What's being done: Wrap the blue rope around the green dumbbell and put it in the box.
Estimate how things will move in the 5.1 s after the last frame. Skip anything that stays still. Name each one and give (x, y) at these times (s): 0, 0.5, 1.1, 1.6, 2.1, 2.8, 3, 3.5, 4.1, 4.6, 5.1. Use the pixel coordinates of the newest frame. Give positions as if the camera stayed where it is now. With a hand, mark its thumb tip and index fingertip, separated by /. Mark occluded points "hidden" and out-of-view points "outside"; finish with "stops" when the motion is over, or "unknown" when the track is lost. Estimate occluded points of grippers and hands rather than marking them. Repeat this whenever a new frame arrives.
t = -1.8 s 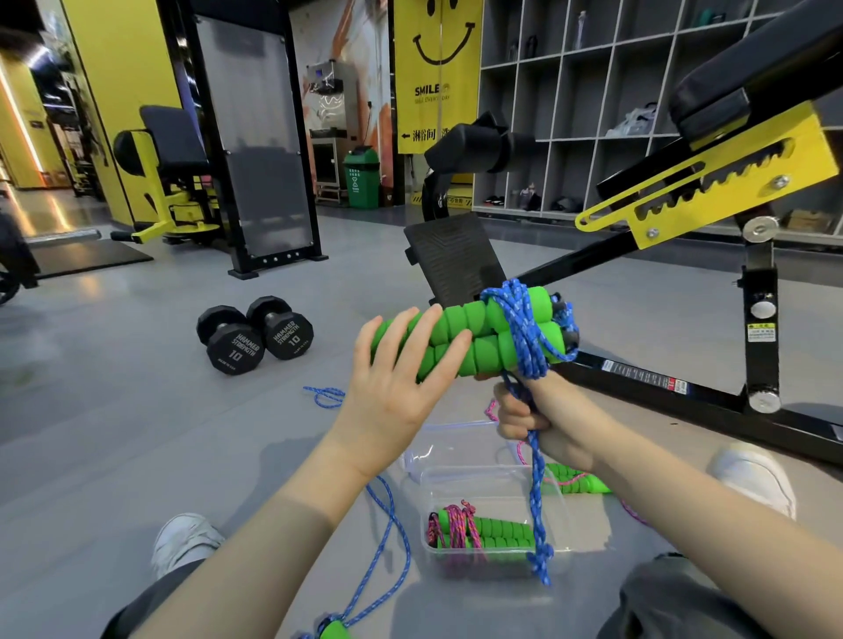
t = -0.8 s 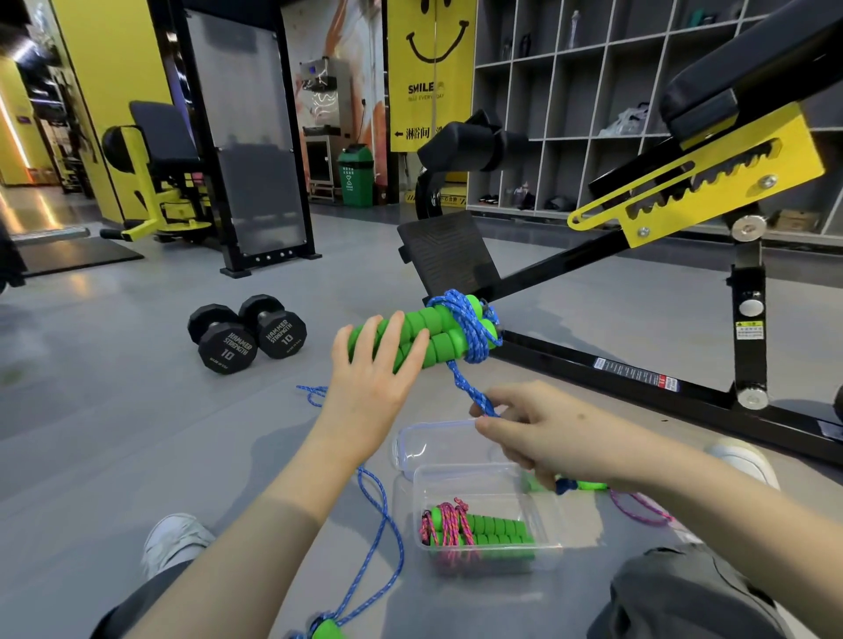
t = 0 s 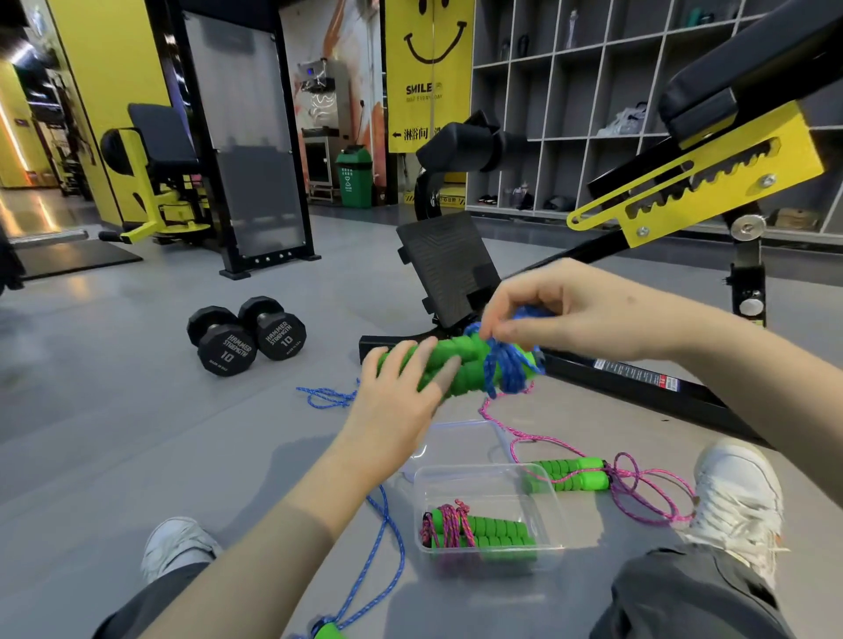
blue jump rope with green handles: (461, 365) (435, 351) (449, 373) (511, 376) (471, 324) (461, 330) (459, 329) (466, 337) (468, 386) (486, 449) (490, 489)
left hand: (423, 387)/(448, 351) (414, 397)/(415, 358) (401, 374)/(435, 358) (464, 367)/(492, 356) (417, 346)/(447, 309) (416, 371)/(438, 322) (419, 373)/(437, 324) (442, 368)/(450, 334) (423, 411)/(457, 376) (436, 484)/(475, 439) (463, 517)/(482, 481)
right hand: (492, 331)/(485, 342) (483, 443)/(471, 456) (525, 340)/(508, 350) (536, 304)/(521, 304) (482, 357)/(489, 361) (471, 387)/(483, 374) (481, 380)/(477, 353) (507, 344)/(502, 327) (507, 415)/(493, 364) (508, 468)/(501, 441) (508, 509)/(508, 493)

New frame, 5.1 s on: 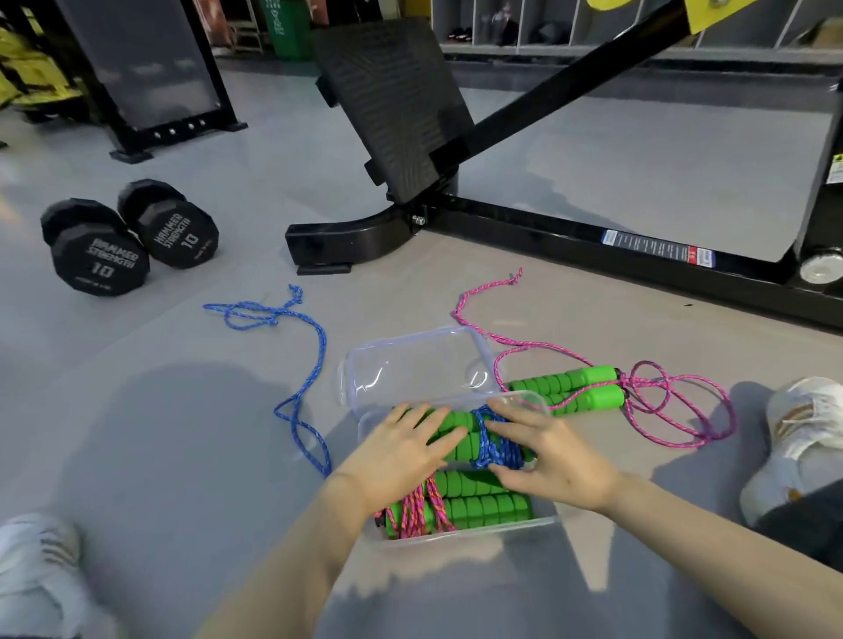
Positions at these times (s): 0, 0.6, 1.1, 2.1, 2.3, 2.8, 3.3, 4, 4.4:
blue jump rope with green handles: (466, 437) (464, 438) (454, 438) (453, 441) (456, 442) (457, 448) (463, 450) (465, 485) (465, 537)
clear plastic box: (458, 474) (458, 474) (458, 474) (458, 474) (458, 474) (458, 474) (460, 471) (463, 495) (466, 533)
pink jump rope with green handles: (454, 503) (454, 503) (456, 500) (456, 499) (456, 501) (460, 500) (463, 501) (465, 527) (469, 573)
left hand: (430, 472)/(454, 426) (440, 479)/(445, 433) (434, 482)/(423, 464) (442, 488)/(440, 492) (442, 486)/(438, 498) (443, 487)/(439, 495) (443, 481)/(440, 470) (446, 501)/(432, 458) (444, 542)/(430, 486)
right hand: (492, 470)/(492, 439) (491, 467)/(485, 425) (489, 461)/(482, 422) (491, 470)/(477, 435) (501, 488)/(485, 462) (484, 457)/(474, 417) (504, 460)/(482, 410) (499, 481)/(479, 430) (499, 519)/(491, 458)

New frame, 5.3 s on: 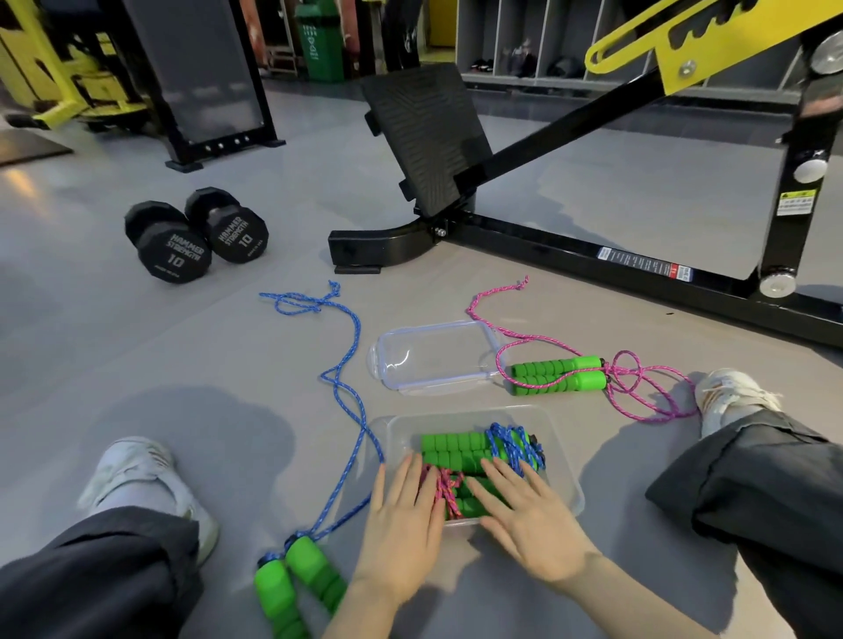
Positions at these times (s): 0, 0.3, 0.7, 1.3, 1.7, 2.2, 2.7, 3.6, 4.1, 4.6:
blue jump rope with green handles: (300, 590) (300, 590) (300, 590) (300, 590) (311, 585) (337, 609) (331, 603) (372, 593) (351, 465) (250, 375)
clear plastic box: (479, 469) (473, 459) (463, 426) stops
left hand: (438, 504)/(430, 501) (444, 551)/(441, 482) (442, 500)/(433, 443) (371, 539)/(345, 508) (351, 603)/(297, 537) outside/(354, 607) outside/(319, 605) (348, 610)/(384, 583) (305, 487)/(352, 466) (199, 430)/(250, 376)
right hand: (482, 499)/(483, 499) (482, 492)/(500, 460) (498, 451)/(484, 427) (464, 491)/(464, 440) (434, 517)/(426, 489) outside/(364, 574) (368, 612)/(339, 544) (422, 596)/(391, 541) (396, 495)/(421, 379) (322, 561)/(308, 552)

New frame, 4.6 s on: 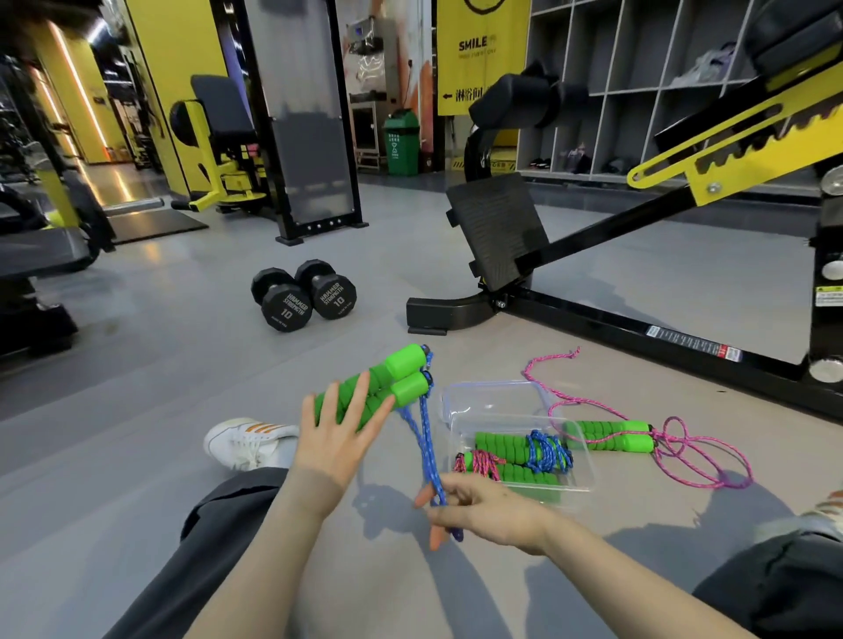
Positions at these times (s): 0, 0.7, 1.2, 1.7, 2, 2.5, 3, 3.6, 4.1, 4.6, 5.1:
blue jump rope with green handles: (375, 389) (391, 348) (436, 280) (460, 338) (486, 371) (505, 394) (507, 399) (463, 361) (469, 359) (547, 390) (543, 346)
left hand: (345, 419)/(380, 387) (344, 385)/(393, 341) (376, 324)/(438, 278) (412, 354)/(462, 329) (450, 377)/(490, 364) (461, 406)/(511, 382) (463, 407)/(516, 391) (435, 385)/(472, 353) (434, 379)/(474, 357) (510, 387)/(555, 382) (507, 349)/(552, 339)
right hand: (424, 514)/(414, 508) (582, 288)/(593, 311) outside (679, 289)/(638, 276) (547, 342)/(542, 313) (540, 356)/(535, 361) (550, 350)/(532, 349) (523, 448)/(539, 467) (586, 338)/(570, 360) (620, 285)/(608, 310) (577, 364)/(578, 380)

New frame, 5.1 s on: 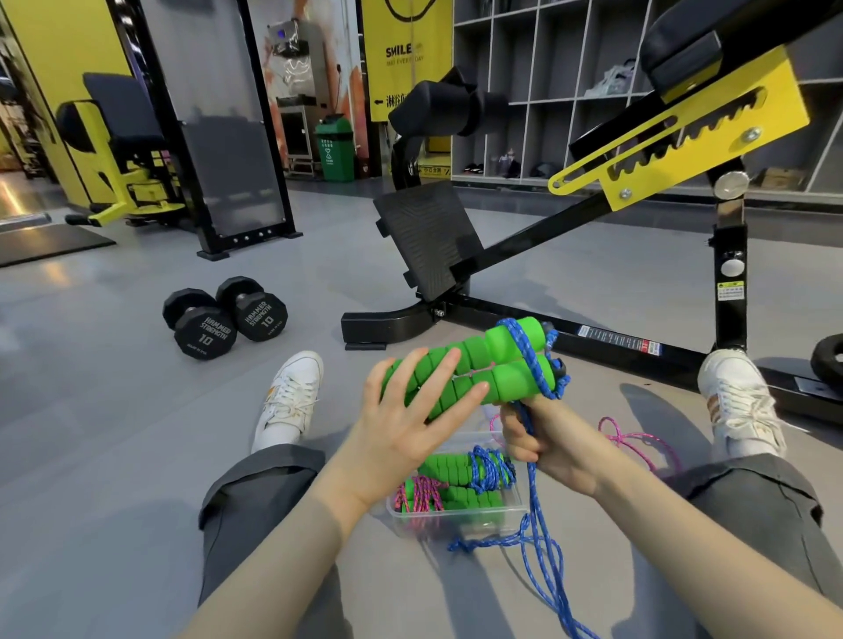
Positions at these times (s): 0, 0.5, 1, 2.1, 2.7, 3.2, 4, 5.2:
blue jump rope with green handles: (470, 370) (442, 374) (426, 393) (463, 377) (448, 384) (423, 394) (487, 429) (418, 384)
left hand: (427, 383)/(474, 369) (396, 390)/(444, 369) (385, 406)/(430, 390) (432, 390)/(469, 379) (401, 390)/(452, 378) (381, 410)/(424, 391) (440, 428)/(483, 423) (373, 399)/(415, 379)
right hand: (504, 389)/(506, 408) (499, 430)/(479, 437) (513, 375)/(517, 395) (497, 420)/(464, 433) (487, 452)/(460, 433) (523, 453)/(514, 464) (520, 345)/(527, 361) (518, 445)/(502, 444)

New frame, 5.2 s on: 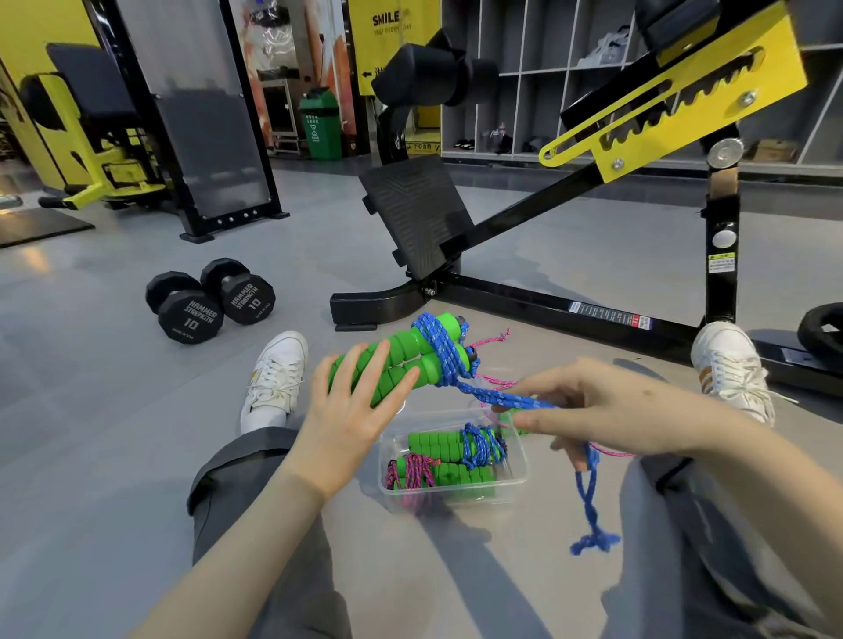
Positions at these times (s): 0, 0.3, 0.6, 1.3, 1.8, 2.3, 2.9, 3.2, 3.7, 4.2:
blue jump rope with green handles: (403, 361) (435, 376) (490, 405) (496, 353) (449, 338) (402, 326) (381, 347) (390, 347) (458, 386) (485, 347)
left hand: (358, 377)/(401, 356) (385, 382)/(435, 370) (440, 403)/(486, 399) (448, 367)/(476, 347) (401, 363)/(441, 332) (357, 353)/(392, 323) (338, 373)/(376, 342) (343, 383)/(385, 339) (417, 378)/(441, 376) (429, 360)/(451, 337)
right hand: (505, 419)/(489, 419) (503, 347)/(508, 359) (514, 318)/(526, 314) (505, 369)/(509, 394) (472, 420)/(463, 428) (466, 447)/(453, 431) (477, 449)/(521, 479) (480, 476)/(527, 503) (512, 278)/(497, 284) (501, 398)/(522, 405)

